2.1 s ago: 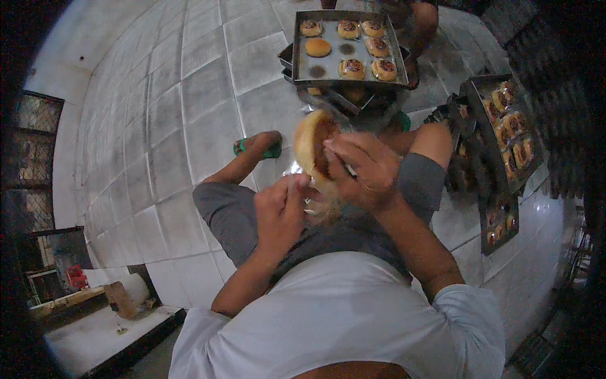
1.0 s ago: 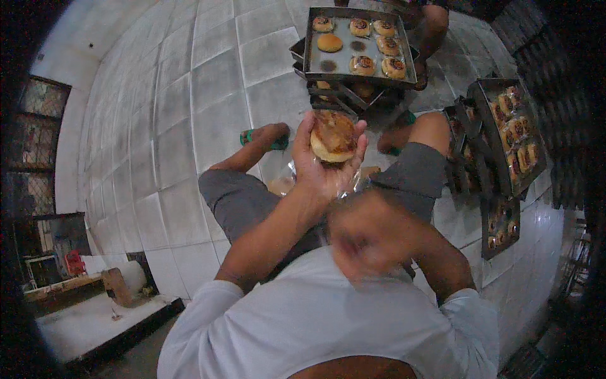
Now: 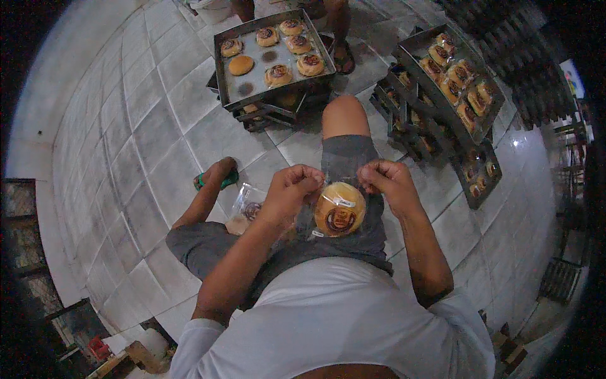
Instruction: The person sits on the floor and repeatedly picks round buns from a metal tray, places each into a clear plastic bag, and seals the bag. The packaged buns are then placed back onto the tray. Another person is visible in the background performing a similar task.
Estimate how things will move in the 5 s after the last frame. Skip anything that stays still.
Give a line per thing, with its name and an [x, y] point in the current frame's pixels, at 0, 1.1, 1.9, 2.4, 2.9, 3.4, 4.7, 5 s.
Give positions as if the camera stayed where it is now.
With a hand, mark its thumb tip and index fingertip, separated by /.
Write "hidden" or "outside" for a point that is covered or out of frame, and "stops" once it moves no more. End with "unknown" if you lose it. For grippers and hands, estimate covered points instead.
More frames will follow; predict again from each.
round bun in clear wrapper: [339, 209] [346, 197] [239, 88] stops
square metal baking tray: [272, 59] [272, 59] [272, 59] [272, 59] [272, 59] [272, 52] [473, 77] [454, 61]
clear printed plastic bag: [250, 207] [250, 207] [245, 201] [256, 187] [230, 200] [235, 199] [228, 216] [223, 227]
left hand: [320, 177]/[322, 175] [322, 212]/[318, 207] [218, 199]/[223, 203] [211, 193]/[229, 182] [209, 182]/[217, 186] [219, 180]/[225, 190] [220, 196]/[223, 205] [217, 202]/[214, 202]
right hand: [360, 174]/[356, 175] [370, 191]/[370, 181] [266, 200]/[267, 196] [263, 177]/[272, 184] [273, 91]/[277, 108] [296, 71]/[296, 76] [477, 106]/[470, 115] [454, 84]/[450, 95]

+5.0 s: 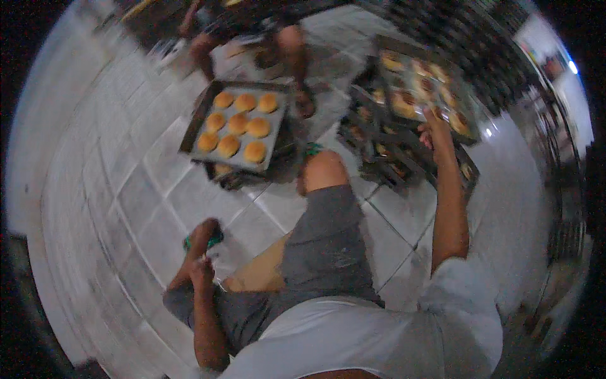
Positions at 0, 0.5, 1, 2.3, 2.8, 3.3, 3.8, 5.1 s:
square metal baking tray: [425, 87] [439, 96] stops
round golden bun: [255, 152] [276, 146] [217, 181] [243, 221] [251, 247] [301, 273] [328, 238] [276, 135]
clear printed plastic bag: [219, 278] [211, 244] [191, 232] [242, 236] [253, 259] [302, 288] [327, 229] [276, 135]
left hand: [210, 255]/[207, 255] [201, 237]/[211, 244] [185, 239]/[193, 236] [234, 249]/[252, 245] [211, 244]/[254, 222] [233, 264]/[300, 248] [301, 216]/[302, 216] [242, 282]/[240, 276]
right hand: [428, 113]/[425, 124] [269, 143]/[280, 135] [219, 185]/[225, 170] [254, 229]/[256, 223] [264, 303]/[263, 292] [322, 287]/[315, 263] [339, 211]/[341, 207] [272, 164]/[272, 137]

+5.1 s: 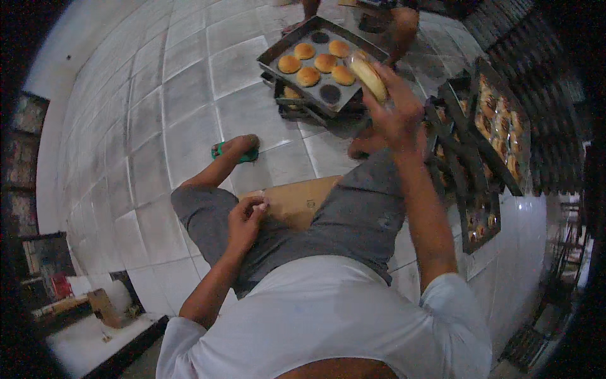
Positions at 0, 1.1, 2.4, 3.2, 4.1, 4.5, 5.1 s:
round golden bun: [368, 78] [328, 84] [327, 96] stops
clear printed plastic bag: [368, 78] [328, 84] [327, 96] stops
stack of plastic bags: hidden hidden hidden hidden hidden outside [350, 38]
left hand: [265, 204]/[264, 198] [357, 239]/[339, 212] [214, 187]/[201, 186] [209, 194]/[198, 194] [209, 195]/[201, 194] [209, 195]/[201, 194] [219, 186]/[209, 183]
right hand: [359, 98]/[368, 76] [308, 120]/[312, 119] [329, 90]/[336, 87] [361, 102]/[366, 96] [342, 109]/[348, 103] [386, 23]/[360, 38] [364, 46]/[366, 42]

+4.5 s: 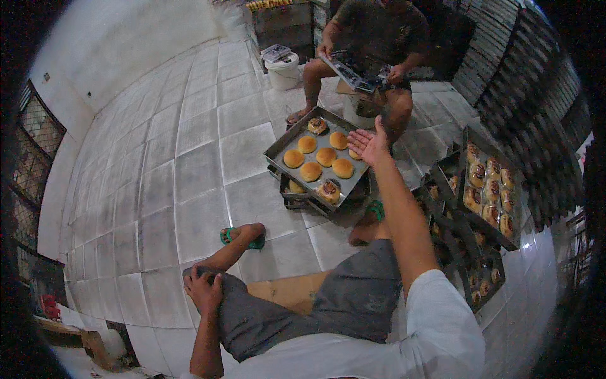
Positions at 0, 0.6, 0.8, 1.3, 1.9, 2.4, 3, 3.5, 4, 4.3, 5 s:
round golden bun: [311, 171] [311, 171] [311, 171] [311, 171] [311, 171] [311, 171] [311, 171] [312, 172] [280, 243] [276, 250] [305, 234]
stack of plastic bags: [347, 72] [347, 136] [324, 179] [303, 291] [305, 298] [297, 294] [303, 293] stops
clear printed plastic bag: hidden hidden hidden hidden hidden hidden [248, 232] [247, 241] [250, 232] [274, 248] [303, 244]
left hand: [219, 279]/[211, 276] [229, 273]/[219, 269] [281, 255]/[289, 243] [298, 289]/[296, 286] [291, 299]/[291, 290] [310, 325]/[301, 321] [250, 237]/[251, 239] [236, 233]/[245, 240] [241, 242]/[255, 237] [263, 257]/[263, 240] [270, 252]/[292, 257]
right hand: [379, 117]/[357, 132] [360, 143]/[362, 137] [340, 193]/[346, 183] [318, 283]/[317, 268] [317, 277]/[327, 261] [309, 295]/[313, 288] [315, 173]/[319, 174] [307, 168]/[313, 167] [277, 245]/[283, 238] [282, 266]/[284, 249] [308, 246]/[311, 241]

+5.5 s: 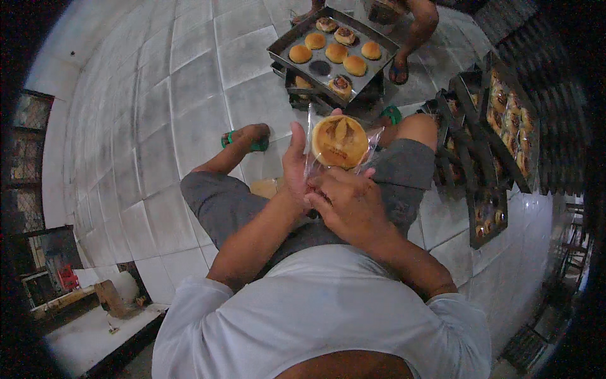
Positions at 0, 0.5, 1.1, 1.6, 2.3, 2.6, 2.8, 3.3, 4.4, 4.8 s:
round golden bun: [340, 142] [370, 158] [392, 178] [397, 153] [381, 202] [373, 196] [375, 193] [328, 85] [317, 68] [317, 68]
round golden bun: [354, 65] [354, 65] [354, 65] [354, 65] [354, 65] [354, 65] [354, 65] [354, 65] [361, 74] [369, 83]
clear printed plastic bag: [339, 148] [361, 178] [394, 167] [396, 151] [381, 201] [373, 196] [376, 191] [328, 85] [317, 68] [317, 68]
left hand: [293, 122]/[341, 118] [319, 135]/[372, 143] [374, 148]/[372, 150] [368, 125]/[367, 126] [357, 206]/[347, 201] [353, 201]/[343, 199] [348, 196]/[344, 191] [305, 200]/[307, 190] [285, 134]/[285, 134] [285, 131]/[285, 134]
right hand: [317, 194]/[319, 186] [399, 181]/[408, 162] [412, 156]/[407, 158] [429, 151]/[424, 158] [405, 194]/[411, 182] [445, 190]/[446, 192] [389, 198]/[394, 181] [318, 97]/[323, 83] [353, 69]/[358, 62] [365, 84]/[363, 71]

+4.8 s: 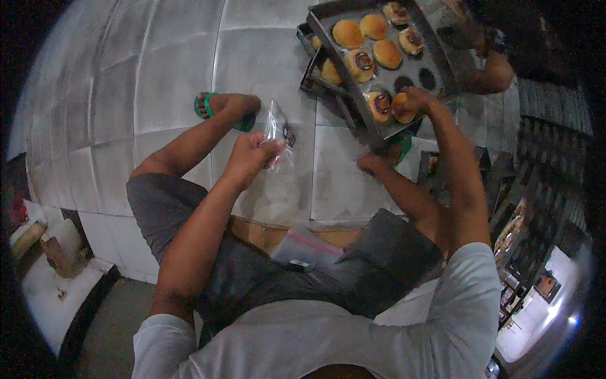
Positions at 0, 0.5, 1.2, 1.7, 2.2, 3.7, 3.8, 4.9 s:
round golden bun: [403, 107] [326, 301] [392, 322] [323, 312] [354, 315] [398, 372] [397, 367] [412, 305]
clear printed plastic bag: [278, 137] [301, 175] [363, 259] [328, 259] [335, 292] [378, 355] [383, 351] [407, 285]
left hand: [278, 144]/[276, 147] [248, 178]/[286, 191] [362, 310]/[366, 267] [271, 277]/[313, 246] [284, 279]/[306, 277] [371, 332]/[407, 325] [374, 333]/[403, 317] [404, 269]/[396, 267]
right hand: [397, 105]/[402, 86] [315, 280]/[367, 255] [384, 308]/[390, 269] [322, 298]/[345, 276] [360, 283]/[368, 276] [389, 359]/[412, 353] [390, 353]/[411, 345] [434, 285]/[429, 287]

